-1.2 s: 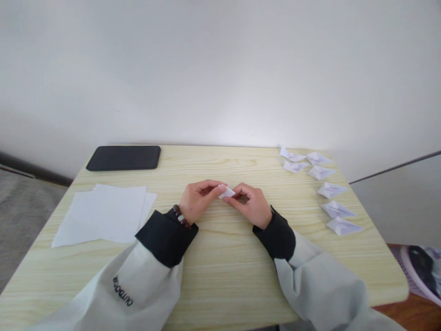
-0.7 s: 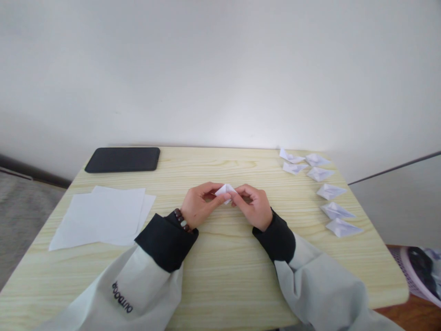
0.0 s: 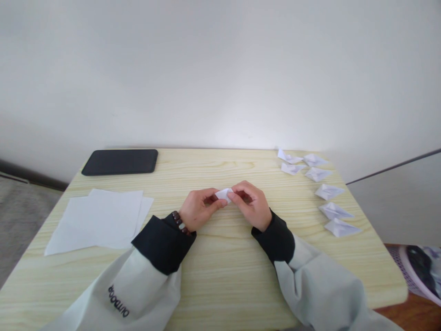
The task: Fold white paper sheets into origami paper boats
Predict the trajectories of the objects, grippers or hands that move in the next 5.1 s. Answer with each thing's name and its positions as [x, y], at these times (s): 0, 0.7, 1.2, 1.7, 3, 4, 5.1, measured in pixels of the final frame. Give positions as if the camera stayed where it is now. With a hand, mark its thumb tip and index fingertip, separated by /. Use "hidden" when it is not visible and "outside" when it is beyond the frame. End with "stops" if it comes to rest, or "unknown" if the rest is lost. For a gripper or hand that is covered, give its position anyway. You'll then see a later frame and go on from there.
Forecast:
white origami paper boat: [224, 194] [228, 202] [226, 196] [225, 197] [221, 192] [223, 204] [226, 195]
left hand: [228, 201]/[225, 202] [227, 198]/[229, 202] [225, 194]/[223, 193] [228, 200]/[219, 207] [227, 197]/[224, 197] [225, 196]/[226, 195] [215, 202]/[225, 195]
right hand: [230, 195]/[229, 195] [230, 195]/[228, 199] [232, 192]/[227, 192] [229, 194]/[229, 197] [228, 198]/[228, 195] [229, 197]/[227, 199] [237, 189]/[233, 189]

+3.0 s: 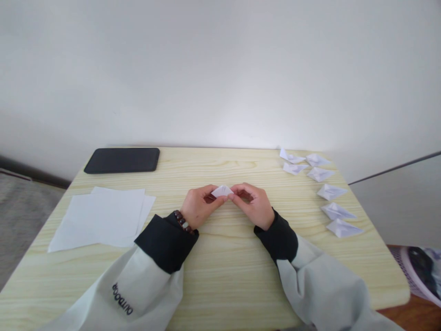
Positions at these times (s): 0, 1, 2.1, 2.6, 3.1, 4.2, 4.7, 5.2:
white origami paper boat: [223, 191] [225, 203] [228, 194] stops
left hand: [229, 197]/[226, 196] [227, 195]/[227, 194] [217, 201]/[227, 194] [220, 191]/[222, 192] [223, 193]/[223, 193] [226, 201]/[221, 199] stops
right hand: [230, 197]/[229, 194] [231, 196]/[229, 198] [239, 188]/[235, 188] [236, 192]/[230, 193] [232, 201]/[230, 197] [233, 201]/[241, 201] [233, 201]/[234, 196] [234, 200]/[233, 198]

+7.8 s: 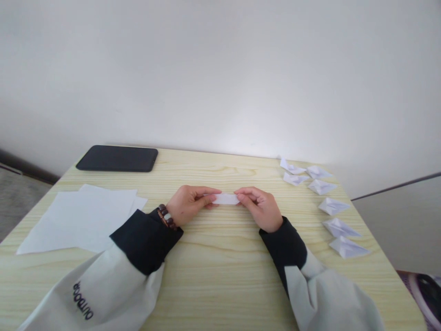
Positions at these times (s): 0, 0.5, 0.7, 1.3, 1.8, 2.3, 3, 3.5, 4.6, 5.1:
left hand: [218, 198]/[221, 193] [224, 208]/[230, 203] [223, 205]/[228, 202] [223, 205]/[225, 206] [219, 199]/[222, 199] [219, 201]/[220, 200] [220, 203]/[221, 204] [216, 199]/[218, 198] [217, 198]/[220, 196] [221, 207]/[223, 204]
right hand: [239, 196]/[235, 195] [237, 196]/[234, 196] [237, 198]/[230, 199] [230, 209]/[225, 207] [236, 202]/[226, 201] [238, 202]/[228, 200] [234, 204]/[225, 203] [236, 201]/[229, 200] [237, 198]/[232, 196] [229, 207]/[227, 203]

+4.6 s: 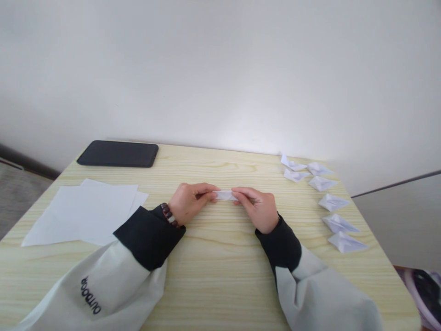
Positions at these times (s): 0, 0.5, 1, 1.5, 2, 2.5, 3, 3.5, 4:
left hand: [217, 194]/[219, 192] [220, 202]/[222, 200] [218, 196]/[224, 192] [219, 191]/[215, 198] [221, 200]/[219, 190] [223, 199]/[220, 200] [221, 200]/[222, 193] [218, 196]/[219, 195] [218, 195]/[220, 196]
right hand: [236, 194]/[231, 192] [228, 202]/[226, 198] [234, 195]/[228, 192] [235, 190]/[234, 190] [234, 195]/[231, 190] [229, 198]/[228, 200] [235, 195]/[230, 191] [235, 197]/[229, 196] [232, 201]/[228, 200]

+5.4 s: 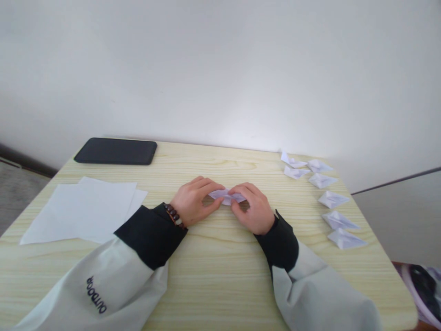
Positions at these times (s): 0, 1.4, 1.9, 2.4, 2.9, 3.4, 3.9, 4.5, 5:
left hand: [221, 199]/[225, 190] [224, 203]/[224, 197] [223, 202]/[223, 196] [223, 198]/[221, 193] [217, 196]/[217, 195] [218, 195]/[218, 194] [212, 188]/[219, 187] [218, 194]/[218, 192] [218, 194]/[219, 190]
right hand: [234, 201]/[229, 196] [228, 204]/[225, 201] [227, 202]/[226, 197] [228, 202]/[232, 193] [232, 199]/[235, 192] [240, 195]/[233, 196] [243, 190]/[238, 191] [237, 194]/[234, 193] [239, 193]/[232, 191]

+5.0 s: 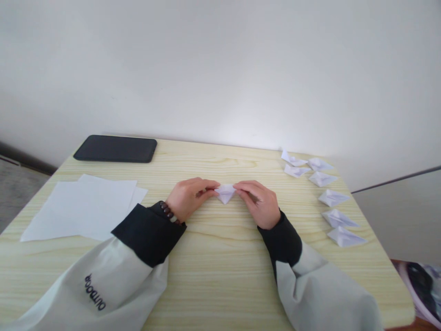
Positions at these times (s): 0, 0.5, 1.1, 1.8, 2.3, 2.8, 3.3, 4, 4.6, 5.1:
left hand: [218, 192]/[219, 188] [219, 192]/[216, 190] [219, 192]/[217, 190] [221, 205]/[226, 195] [220, 205]/[226, 195] [216, 203]/[225, 193] [220, 205]/[226, 195] [218, 191]/[216, 188] stops

